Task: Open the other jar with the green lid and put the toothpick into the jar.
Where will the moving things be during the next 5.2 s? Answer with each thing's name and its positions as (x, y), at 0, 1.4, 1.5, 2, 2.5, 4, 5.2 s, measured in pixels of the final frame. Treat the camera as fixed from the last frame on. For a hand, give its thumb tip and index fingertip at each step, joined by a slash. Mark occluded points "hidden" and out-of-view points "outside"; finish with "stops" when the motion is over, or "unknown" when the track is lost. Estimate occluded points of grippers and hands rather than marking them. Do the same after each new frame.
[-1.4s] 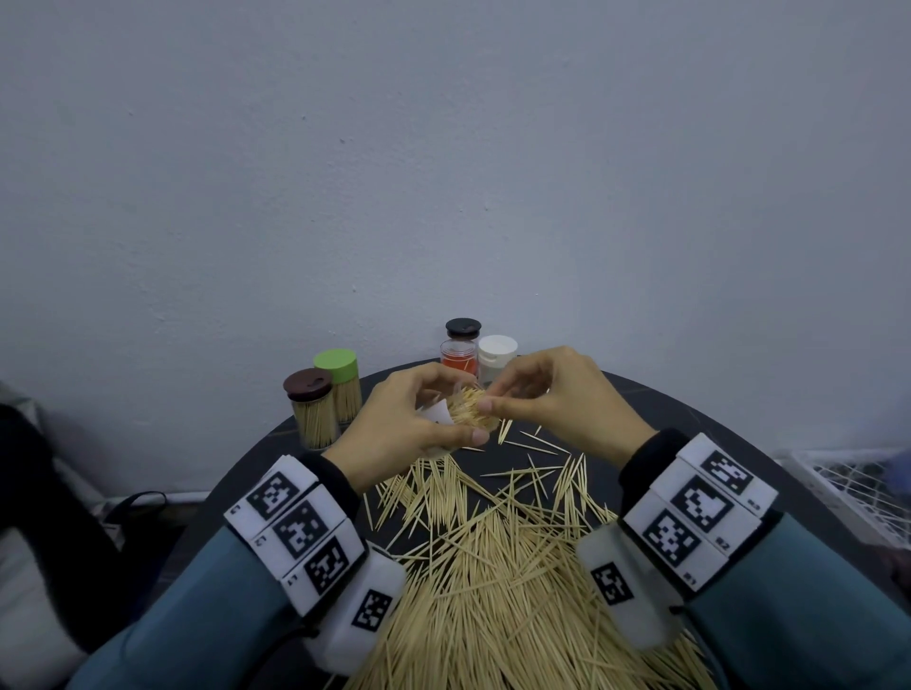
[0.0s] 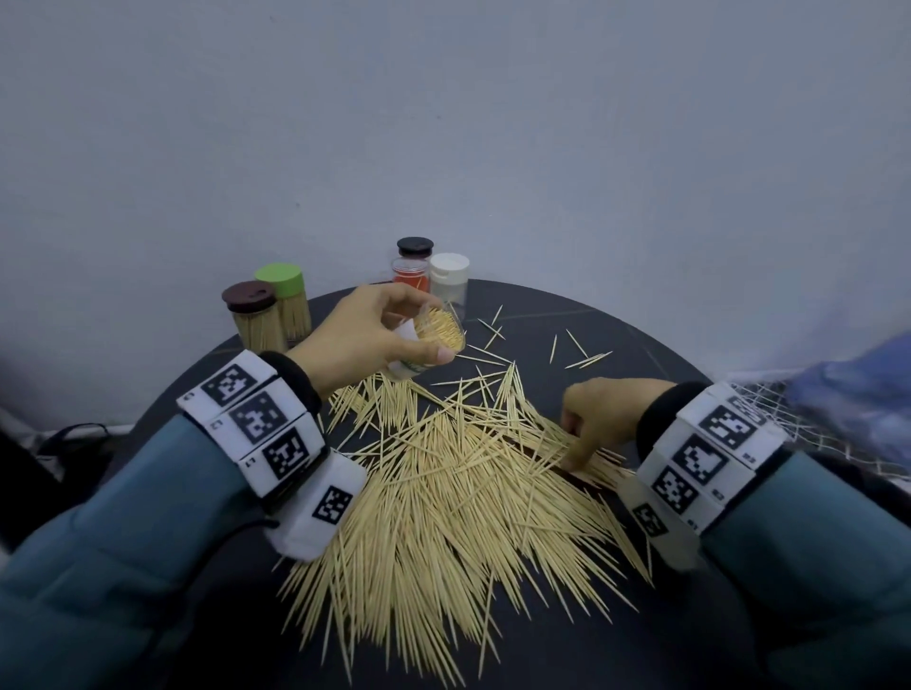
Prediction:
open clear toothpick jar with teal label: (428, 339) (421, 338) (420, 337) (441, 349) (437, 336) (437, 338) (410, 313)
small bunch of toothpicks: hidden (503, 366) (501, 355) (486, 261) (457, 289) (448, 299) hidden
left hand: (458, 356)/(448, 307) (447, 350)/(442, 303) (447, 349)/(440, 303) (467, 336)/(456, 302) (455, 321)/(456, 290) (452, 324)/(455, 300) (427, 303)/(427, 279)
right hand: (554, 465)/(560, 425) (500, 368)/(477, 381) (492, 353)/(470, 364) (485, 235)/(469, 236) (436, 285)/(421, 283) (453, 255)/(442, 268) (452, 354)/(459, 357)

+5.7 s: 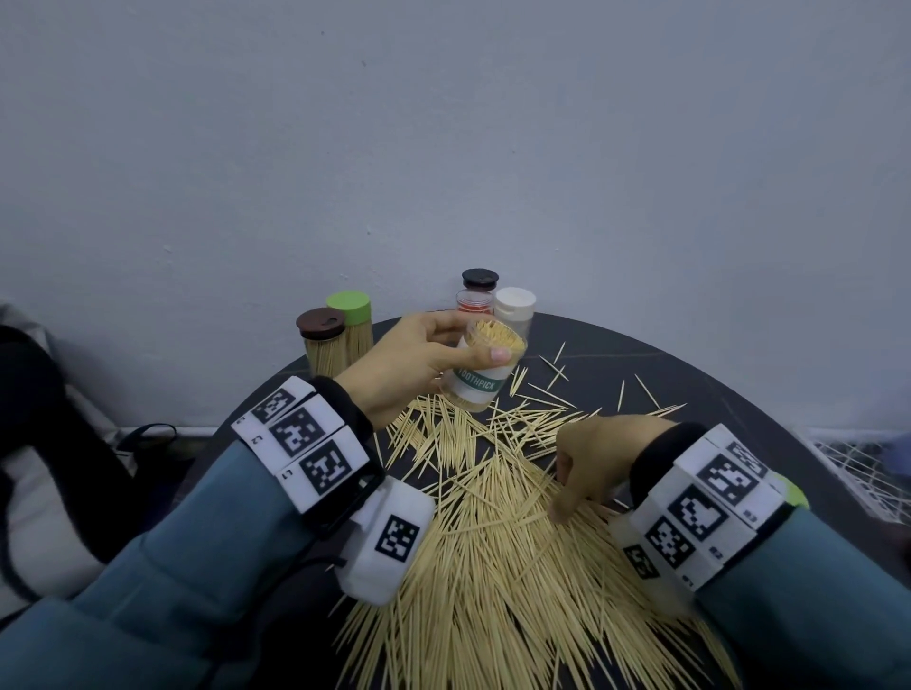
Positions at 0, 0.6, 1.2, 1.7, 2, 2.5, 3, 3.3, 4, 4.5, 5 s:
open clear toothpick jar with teal label: (483, 364) (485, 367) (483, 365) (475, 370) (501, 395) (496, 378) (507, 394) (509, 395) (510, 393) (499, 380) (504, 379)
small bunch of toothpicks: hidden hidden (563, 441) (566, 320) (545, 314) (521, 325) (530, 358) (528, 368) (526, 362) hidden hidden
left hand: (504, 355)/(500, 323) (507, 360)/(502, 329) (502, 360)/(501, 329) (503, 371)/(493, 337) (523, 399)/(520, 359) (517, 369)/(517, 335) (535, 397)/(527, 356) (535, 402)/(530, 362) (525, 393)/(531, 359) (516, 376)/(520, 344) (525, 400)/(528, 338)
right hand: (542, 513)/(565, 490) (533, 490)/(532, 460) (538, 436)/(547, 420) (554, 294)/(559, 294) (535, 291)/(542, 287) (510, 316)/(520, 311) (535, 302)/(516, 336) (526, 339)/(505, 339) (553, 280)/(508, 316) (531, 301)/(491, 328) (503, 353)/(493, 344)

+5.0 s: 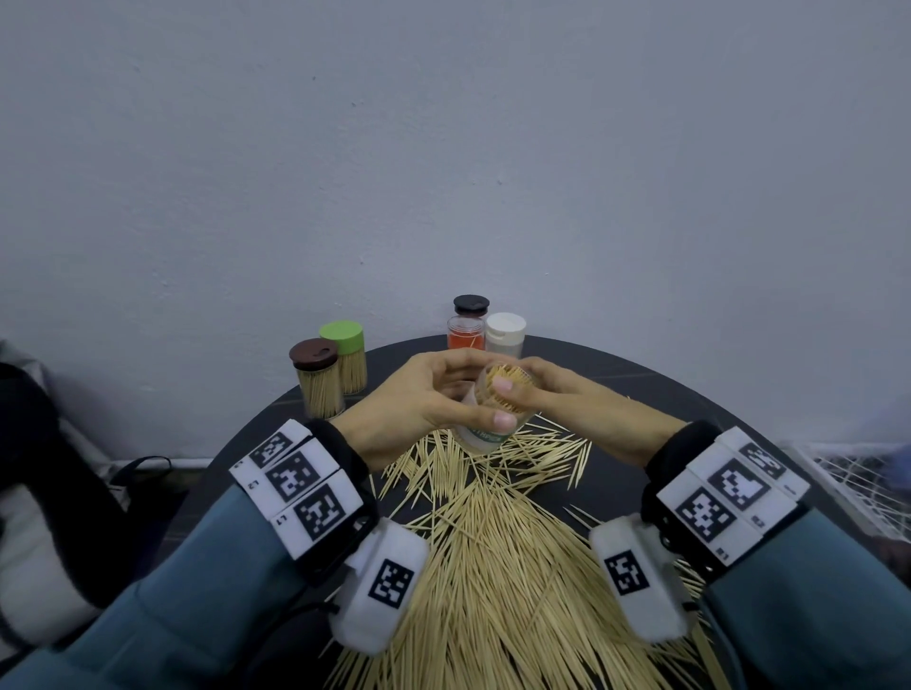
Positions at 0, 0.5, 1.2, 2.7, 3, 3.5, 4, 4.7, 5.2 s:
open clear toothpick jar with teal label: (492, 407) (494, 390) (478, 389) (480, 390) (481, 389) (481, 390) (480, 394) (487, 416) (490, 411)
small bunch of toothpicks: hidden hidden hidden hidden hidden hidden (568, 474) (540, 325) (508, 373)
left hand: (513, 428)/(515, 365) (503, 430)/(511, 357) (502, 420)/(493, 354) (509, 405)/(496, 346) (508, 407)/(495, 348) (506, 406)/(494, 348) (512, 411)/(497, 351) (512, 421)/(502, 371) (522, 415)/(500, 362)
right hand: (490, 381)/(482, 371) (508, 386)/(494, 356) (487, 379)/(498, 378) (557, 563)/(565, 508) (540, 535)/(545, 504) (535, 510)/(551, 493) (537, 466)/(553, 462) (521, 310)/(521, 308) (498, 337)/(485, 345)

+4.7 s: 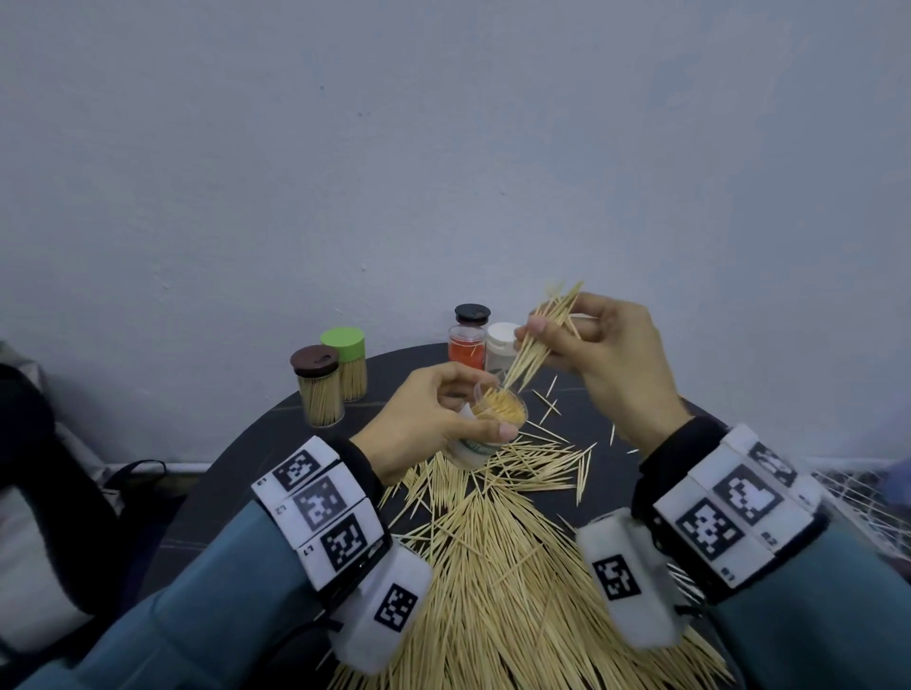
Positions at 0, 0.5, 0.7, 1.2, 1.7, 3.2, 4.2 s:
open clear toothpick jar with teal label: (488, 427) (491, 422) (499, 430) (497, 435) (516, 437) (504, 427) (476, 422)
large pile of toothpicks: (501, 579) (501, 579) (501, 579) (501, 579) (501, 579) (494, 597) (483, 603)
small bunch of toothpicks: (542, 337) (510, 384) (517, 392) (507, 409) hidden hidden hidden
left hand: (513, 432)/(504, 382) (523, 426)/(502, 373) (526, 434)/(508, 382) (523, 440)/(514, 389) (536, 448)/(532, 396) (525, 433)/(525, 376) (496, 428)/(500, 373)
right hand: (524, 321)/(524, 320) (500, 348)/(488, 355) (510, 354)/(479, 363) (498, 366)/(475, 356) (521, 360)/(513, 347) (533, 579)/(599, 523) outside/(513, 546)

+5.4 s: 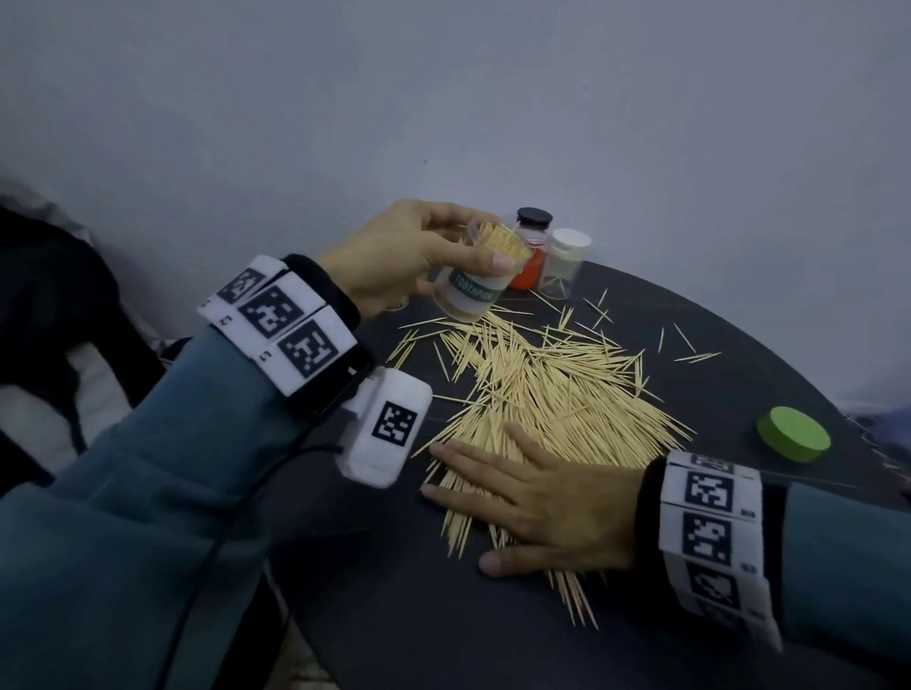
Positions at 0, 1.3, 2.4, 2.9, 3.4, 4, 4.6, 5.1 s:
open clear toothpick jar with teal label: (480, 272) (523, 275) (571, 305) (565, 310) (565, 317) stops
large pile of toothpicks: (541, 420) (571, 426) stops
small bunch of toothpicks: hidden hidden (618, 372) (671, 221) (599, 261) (579, 281) (581, 280) hidden
left hand: (506, 265)/(508, 230) (554, 272)/(550, 240) (595, 311)/(593, 275) (598, 331)/(580, 278) (582, 329)/(582, 285) (587, 329)/(588, 287) (594, 321)/(585, 283) (587, 323)/(589, 286)
right hand: (481, 561)/(427, 474) (601, 415)/(642, 411) (602, 360)/(612, 368) (663, 199)/(663, 203) (592, 241)/(587, 255) (583, 263)/(551, 256) (581, 263)/(548, 275) (579, 264)/(552, 274)

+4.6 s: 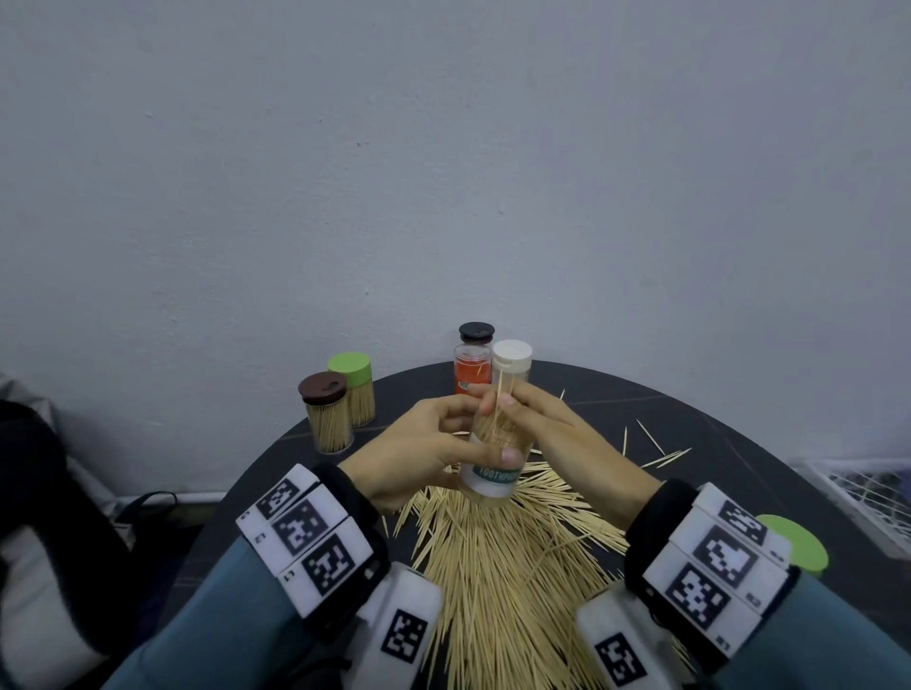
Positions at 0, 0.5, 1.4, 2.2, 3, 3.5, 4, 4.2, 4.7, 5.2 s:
open clear toothpick jar with teal label: (497, 455) (497, 457) (484, 440) (475, 429) (481, 438) (480, 441) (478, 444) (478, 444) (491, 470) (492, 464)
small bunch of toothpicks: hidden hidden hidden hidden hidden (562, 498) (565, 475) (567, 469) (549, 372) (516, 399)
left hand: (517, 462)/(514, 409) (515, 462)/(517, 413) (507, 476)/(503, 404) (498, 463)/(491, 395) (503, 468)/(496, 402) (502, 471)/(496, 406) (501, 473)/(496, 411) (501, 474)/(495, 411) (510, 487)/(508, 432) (514, 474)/(507, 418)
right hand: (498, 396)/(470, 411) (492, 402)/(469, 413) (500, 435)/(504, 404) (539, 517)/(557, 478) (523, 515)/(536, 496) (536, 488)/(543, 503) (548, 465)/(551, 481) (543, 456)/(550, 474) (540, 352)/(513, 358) (500, 407)/(477, 385)

